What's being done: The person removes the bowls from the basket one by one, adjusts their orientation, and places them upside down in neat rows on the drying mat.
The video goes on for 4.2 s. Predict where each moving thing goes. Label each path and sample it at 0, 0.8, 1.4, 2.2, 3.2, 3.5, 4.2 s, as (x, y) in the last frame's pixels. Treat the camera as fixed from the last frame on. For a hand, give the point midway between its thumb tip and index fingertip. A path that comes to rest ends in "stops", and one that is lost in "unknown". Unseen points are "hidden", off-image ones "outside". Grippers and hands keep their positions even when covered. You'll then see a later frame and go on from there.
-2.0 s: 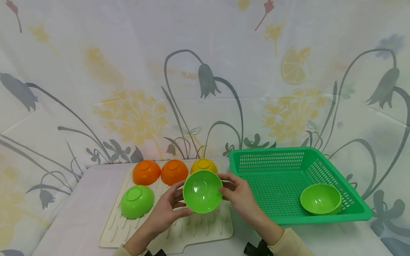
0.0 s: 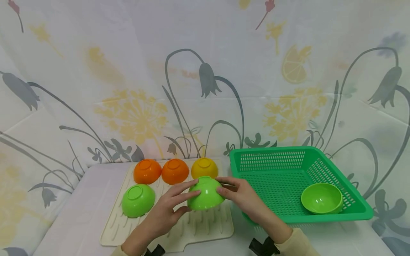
green plastic bowl: (206, 193) (205, 192) (202, 195) (189, 197) (176, 197) stops
left hand: (198, 201) (195, 191) (199, 194) (189, 194) (176, 193) stops
right hand: (217, 183) (217, 185) (212, 188) (196, 193) (184, 192) stops

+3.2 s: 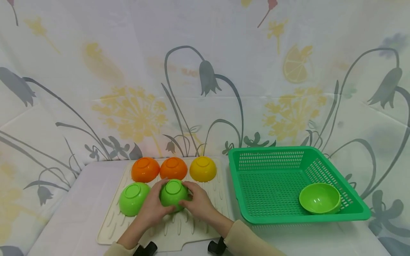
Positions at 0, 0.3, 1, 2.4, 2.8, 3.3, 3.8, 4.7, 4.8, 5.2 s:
green plastic bowl: (320, 198) (320, 198) (320, 198) (320, 198) (320, 198) (320, 198) (318, 199) (317, 194) (315, 192) (305, 185)
right hand: (182, 191) (181, 192) (180, 191) (276, 149) (304, 155) (315, 174) (319, 182) (321, 180) (319, 179) (312, 172)

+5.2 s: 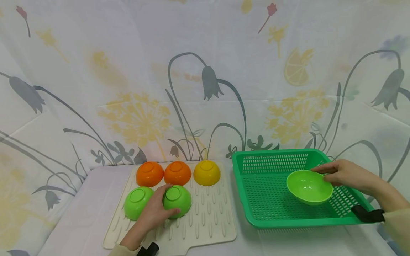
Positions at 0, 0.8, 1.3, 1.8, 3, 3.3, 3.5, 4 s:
green plastic bowl: (309, 187) (281, 183) (259, 188) (237, 196) (209, 194) stops
left hand: (179, 197) (178, 197) (179, 197) (179, 196) (194, 194) (199, 195) stops
right hand: (316, 174) (291, 169) (270, 175) (249, 182) (224, 183) stops

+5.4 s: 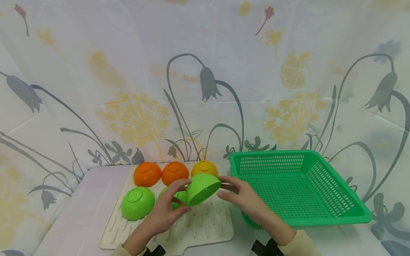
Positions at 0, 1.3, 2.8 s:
green plastic bowl: (203, 189) (206, 196) (204, 200)
left hand: (194, 194) (196, 196) (201, 198)
right hand: (219, 183) (216, 192) (213, 198)

